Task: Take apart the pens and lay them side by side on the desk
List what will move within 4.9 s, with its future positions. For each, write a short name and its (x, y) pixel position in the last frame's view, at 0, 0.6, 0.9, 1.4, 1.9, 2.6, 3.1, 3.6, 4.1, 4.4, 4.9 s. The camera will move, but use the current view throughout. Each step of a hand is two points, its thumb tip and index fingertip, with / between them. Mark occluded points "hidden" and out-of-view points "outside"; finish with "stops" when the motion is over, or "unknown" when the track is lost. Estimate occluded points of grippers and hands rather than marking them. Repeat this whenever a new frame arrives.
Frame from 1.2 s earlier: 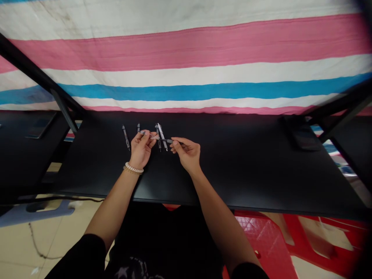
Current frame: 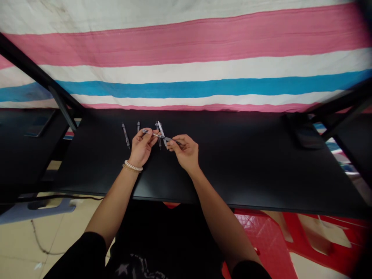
left hand: (153, 130)/(151, 131) (152, 130)/(151, 130) (156, 132)/(152, 124) (153, 130)/(142, 120) (155, 131)/(149, 122) (153, 130)/(148, 121) (154, 131)/(145, 120) (155, 131)/(148, 122) stops
right hand: (168, 140)/(171, 139) (168, 139)/(167, 142) (168, 139)/(167, 145) (166, 143)/(168, 136) (169, 138)/(168, 149) (166, 143)/(166, 143) (167, 141)/(167, 139) (164, 145)/(170, 140) (167, 142)/(168, 141) (166, 143)/(165, 141) (167, 143)/(164, 141)

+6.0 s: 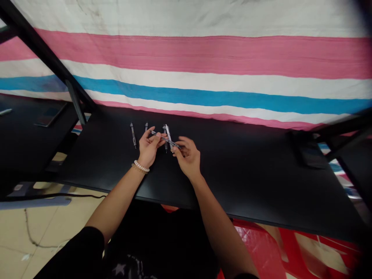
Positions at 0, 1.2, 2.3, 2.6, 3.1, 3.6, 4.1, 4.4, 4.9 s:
gray clear pen: (164, 139) (164, 141) (155, 143) (147, 143) (135, 137) (139, 137) stops
left hand: (161, 132)/(155, 128) (163, 135)/(157, 127) (151, 132)/(147, 125) (143, 132)/(136, 124) (140, 136)/(142, 130) (155, 142)/(157, 140) (176, 141)/(174, 139) (170, 140)/(167, 138) (170, 141)/(167, 139)
right hand: (173, 146)/(176, 141) (177, 145)/(174, 151) (184, 140)/(180, 146) (178, 145)/(177, 148) (172, 150)/(169, 150) (172, 152)/(170, 151) (180, 147)/(177, 143) stops

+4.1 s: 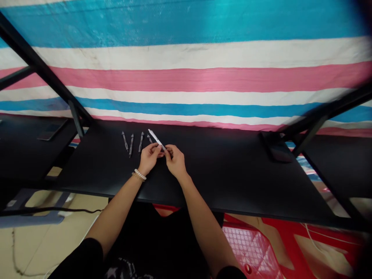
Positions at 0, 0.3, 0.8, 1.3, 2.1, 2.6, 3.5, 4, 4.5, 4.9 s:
white pen: (158, 142) (153, 144) (152, 145) (152, 145) (151, 144) (155, 146) (153, 146) stops
left hand: (162, 146)/(161, 145) (155, 144)/(154, 143) (156, 145)/(154, 144) (155, 145)/(153, 144) (151, 142)/(150, 143) (156, 145)/(154, 145) stops
right hand: (166, 151)/(163, 147) (165, 147)/(162, 147) (164, 148)/(162, 146) (163, 149)/(163, 145) (166, 149)/(163, 147) (163, 150)/(163, 148) (164, 147)/(162, 155) (162, 149)/(161, 154) (162, 151)/(162, 155) (161, 151)/(161, 160)

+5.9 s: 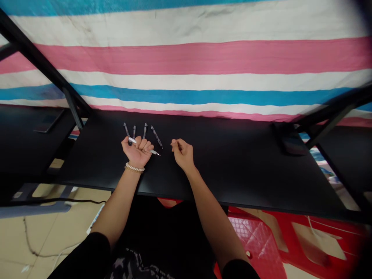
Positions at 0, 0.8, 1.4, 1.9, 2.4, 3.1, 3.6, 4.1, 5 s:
white pen: (144, 146) (136, 142) (130, 138) stops
right hand: (172, 140)/(170, 147) (162, 149)/(159, 148) (166, 146)/(166, 144) (169, 141)/(166, 142) (170, 140)/(170, 139) (170, 141)/(171, 137) (173, 138)/(172, 138) (170, 140)/(169, 141) (170, 140)/(169, 146)

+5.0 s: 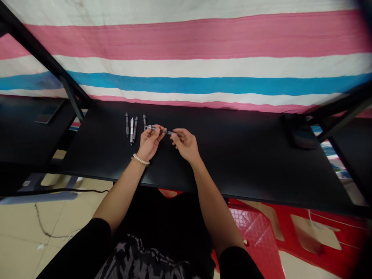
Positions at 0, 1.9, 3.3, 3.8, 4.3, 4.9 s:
white pen: (132, 130) (132, 130) (170, 145) (170, 146) (171, 145) (177, 128)
gray clear pen: (162, 130) (117, 128) hidden hidden hidden hidden
left hand: (161, 128)/(160, 128) (128, 121)/(122, 120) (179, 141)/(179, 137) (184, 144)/(182, 142) (186, 143)/(183, 141) (179, 131)/(174, 125)
right hand: (173, 132)/(172, 139) (175, 133)/(175, 136) (161, 151)/(158, 145) unknown

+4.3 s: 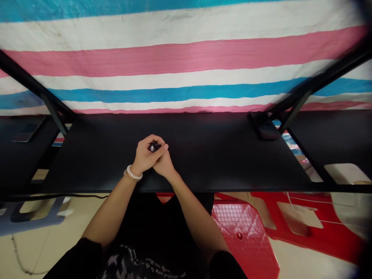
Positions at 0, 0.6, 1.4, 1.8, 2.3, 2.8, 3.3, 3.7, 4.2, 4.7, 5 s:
white pen: (152, 149) (158, 133) (157, 139) (158, 141) (158, 138) stops
gray clear pen: hidden hidden hidden (163, 138) (163, 142) (162, 134) (162, 136) (170, 137) (163, 133) (149, 138) (149, 138)
left hand: (167, 146)/(164, 145) (161, 136)/(157, 131) (155, 140)/(150, 130) (154, 141)/(155, 136) (158, 165)/(153, 141) (162, 154)/(166, 137) (163, 153)/(163, 134) (166, 155)/(164, 137) (149, 135)/(150, 129) (148, 130)/(149, 133) (150, 133)/(150, 136)
right hand: (146, 156)/(145, 148) (159, 140)/(161, 138) (152, 155)/(155, 139) (155, 156)/(156, 146) (161, 155)/(159, 144) (162, 149)/(159, 145) (163, 148)/(159, 145) (165, 148)/(164, 145) (165, 143)/(161, 142) (157, 141)/(157, 139) (158, 139)/(158, 139)

